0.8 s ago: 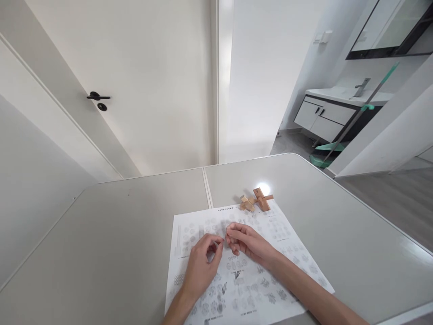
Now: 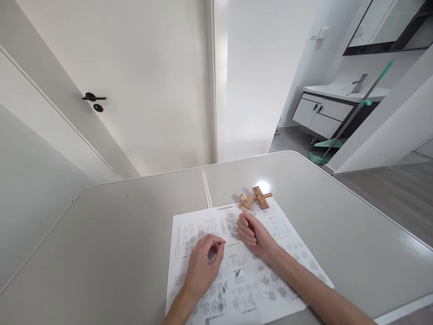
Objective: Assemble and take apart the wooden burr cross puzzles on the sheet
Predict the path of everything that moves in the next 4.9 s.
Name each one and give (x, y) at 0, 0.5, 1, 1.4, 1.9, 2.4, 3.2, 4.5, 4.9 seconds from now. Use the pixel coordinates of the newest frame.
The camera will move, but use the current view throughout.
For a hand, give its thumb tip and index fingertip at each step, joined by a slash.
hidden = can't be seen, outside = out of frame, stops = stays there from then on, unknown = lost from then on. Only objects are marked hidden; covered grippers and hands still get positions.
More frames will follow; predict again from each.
brown notched wooden slat: (260, 197) (260, 195) (247, 197) (211, 235) (206, 232) (220, 242) (214, 237) (187, 227) (177, 237)
brown notched wooden slat with dark mark: (260, 196) (260, 193) (247, 195) (216, 243) (211, 239) (216, 245) (214, 242) (216, 234) (218, 242)
brown slotted wooden slat: (262, 197) (262, 196) (247, 199) (216, 247) (213, 243) (221, 246) (222, 242) (225, 235) (225, 244)
left hand: (224, 244)/(226, 250) (225, 243)/(227, 249) (220, 240)/(222, 241) (219, 255)/(218, 225) (223, 253)/(209, 222) (231, 262)/(216, 225) (233, 259)/(220, 227) (197, 230)/(201, 227) (208, 235)/(216, 241)
right hand: (244, 209)/(248, 227) (265, 196)/(260, 208) (244, 211)/(242, 228) (222, 256)/(231, 270) (223, 245)/(231, 255) (227, 231)/(236, 247) (227, 232)/(230, 249) (231, 230)/(235, 242) (229, 243)/(221, 238)

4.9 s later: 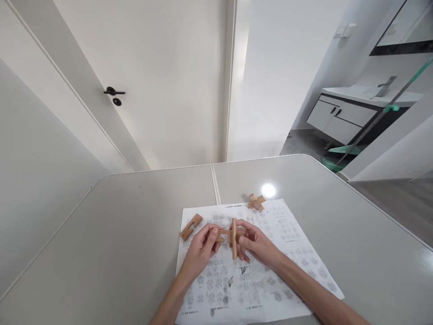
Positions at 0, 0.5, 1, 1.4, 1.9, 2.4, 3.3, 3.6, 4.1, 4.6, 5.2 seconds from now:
brown notched wooden slat: (191, 227) (191, 227) (191, 227) (191, 227) (193, 220) (207, 225) (179, 221) stops
brown notched wooden slat with dark mark: (227, 236) (227, 234) (217, 225) (215, 224) (216, 231) (215, 229) (194, 214) stops
brown slotted wooden slat: (234, 238) (241, 237) (254, 226) (233, 236) (231, 236) (222, 235) (205, 215) (204, 212) (201, 218) stops
pale notched wooden bar with logo: (256, 202) (256, 202) (256, 202) (256, 202) (256, 202) (256, 202) (256, 202) (256, 199) (232, 228) (225, 238) (222, 238)
pale notched wooden bar: (257, 203) (257, 203) (257, 203) (257, 203) (257, 203) (257, 203) (257, 203) (257, 200) (234, 229) (230, 243) (230, 243)
pale notched wooden bar: (258, 204) (258, 204) (258, 204) (258, 204) (258, 204) (258, 204) (258, 204) (259, 200) (238, 227) (236, 240) (233, 236)
left hand: (218, 228)/(224, 235) (217, 227)/(223, 234) (206, 222)/(211, 228) (208, 227)/(207, 228) (197, 224)/(198, 223) (207, 228)/(208, 221) (205, 227)/(207, 211) (212, 231)/(216, 225) (226, 240)/(224, 220) (243, 262)/(232, 228) (242, 255)/(229, 226)
right hand: (239, 238)/(230, 232) (242, 230)/(236, 228) (252, 218)/(247, 222) (235, 227)/(233, 220) (234, 225)/(233, 221) (231, 234)/(226, 222) (244, 214)/(239, 220) (258, 200)/(251, 206) (237, 240)/(244, 254) (234, 252)/(234, 258) (230, 246)/(232, 249)

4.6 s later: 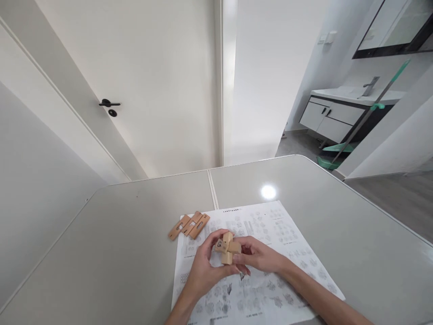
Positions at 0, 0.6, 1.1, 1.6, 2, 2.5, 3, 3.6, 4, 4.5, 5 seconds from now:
pale notched wooden bar with logo: (223, 245) (220, 245) (217, 239) (212, 236) (212, 228) (223, 234) (221, 236) (206, 234) (212, 240) (218, 242) (222, 243)
pale notched wooden bar: (227, 250) (228, 249) (225, 247) (220, 231) (217, 233) (227, 239) (225, 247) (228, 256) (239, 224) (234, 233) (233, 241)
pale notched wooden bar: (233, 246) (231, 242) (228, 237) (231, 236) (233, 239) (232, 237) (230, 235) (230, 235) (230, 235) (231, 237) (229, 244)
left hand: (241, 269)/(230, 235) (241, 261)/(227, 232) (236, 255)/(224, 230) (214, 233)/(218, 229) (218, 235)/(220, 228) (227, 245)/(223, 228) (224, 248)/(223, 239) (218, 239)/(207, 252) (216, 240)/(208, 259) (224, 245)/(215, 243) (237, 257)/(231, 235)
right hand: (232, 259)/(232, 266) (229, 253)/(231, 256) (232, 253)/(220, 245) (228, 242)/(225, 240) (232, 239)/(235, 239) (234, 242)/(234, 243) (230, 256)/(241, 257) (234, 262)/(243, 264) (244, 229)/(247, 232) (244, 241)/(237, 238) (279, 273)/(269, 265)

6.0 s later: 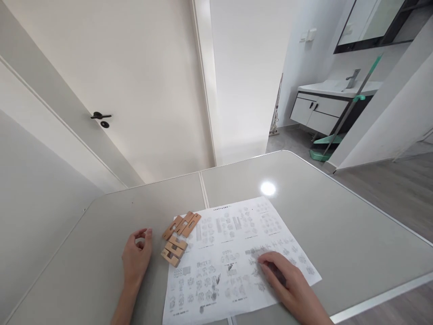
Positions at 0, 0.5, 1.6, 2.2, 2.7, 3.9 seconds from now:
brown notched wooden slat: (173, 227) (173, 227) (173, 227) (173, 227) (173, 226) (216, 225)
brown notched wooden slat with dark mark: (185, 223) (185, 223) (185, 223) (185, 223) (185, 223) (221, 234)
brown slotted wooden slat: (191, 225) (191, 225) (191, 225) (191, 225) (191, 225) (227, 240)
left hand: (151, 230)/(147, 233) (152, 232)/(152, 235) (157, 234)/(157, 236) (160, 233)/(159, 235) (165, 233)/(162, 235) (224, 235)/(216, 223)

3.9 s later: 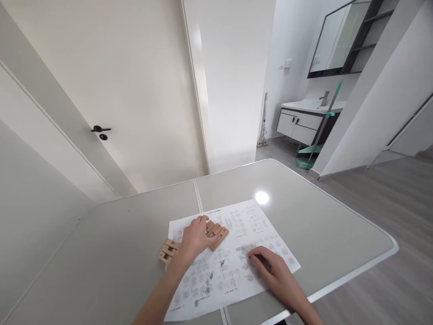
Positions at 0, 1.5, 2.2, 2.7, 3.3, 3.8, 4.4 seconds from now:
brown notched wooden slat: (209, 226) (216, 231) (213, 226) (210, 227) (209, 227) (208, 229) (209, 226)
brown notched wooden slat with dark mark: (214, 233) (204, 240) stops
brown slotted wooden slat: (219, 239) (238, 234) (229, 207) (214, 219) (214, 219) (211, 222) (206, 227)
left hand: (216, 234)/(210, 224) (210, 232)/(205, 233) (209, 229)/(210, 239) (206, 230)/(210, 238) (206, 231)/(206, 242) (205, 232)/(206, 243) (206, 230)/(209, 240)
right hand: (253, 255)/(249, 259) (244, 238)/(245, 239) (232, 205)/(226, 210) (219, 219)/(210, 222) (220, 227)/(212, 213) (218, 231)/(208, 217) (213, 236)/(202, 223)

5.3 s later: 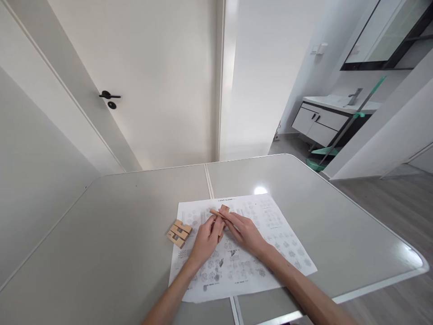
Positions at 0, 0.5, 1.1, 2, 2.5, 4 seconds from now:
brown notched wooden slat: (222, 216) (208, 209) (210, 211) (220, 222) stops
brown notched wooden slat with dark mark: (221, 231) (221, 222) (245, 203) (228, 211) stops
brown slotted wooden slat: (220, 215) (208, 209) (210, 208) (216, 214) stops
left hand: (222, 218)/(220, 231) (207, 210)/(213, 220) (211, 214)/(216, 212) (220, 219)/(227, 221) (221, 221)/(227, 225) (222, 223)/(226, 213)
right hand: (228, 223)/(218, 209) (225, 226)/(222, 220) (243, 200)/(240, 203) (238, 209)/(232, 209) (234, 212)/(229, 213) (234, 215)/(230, 218)

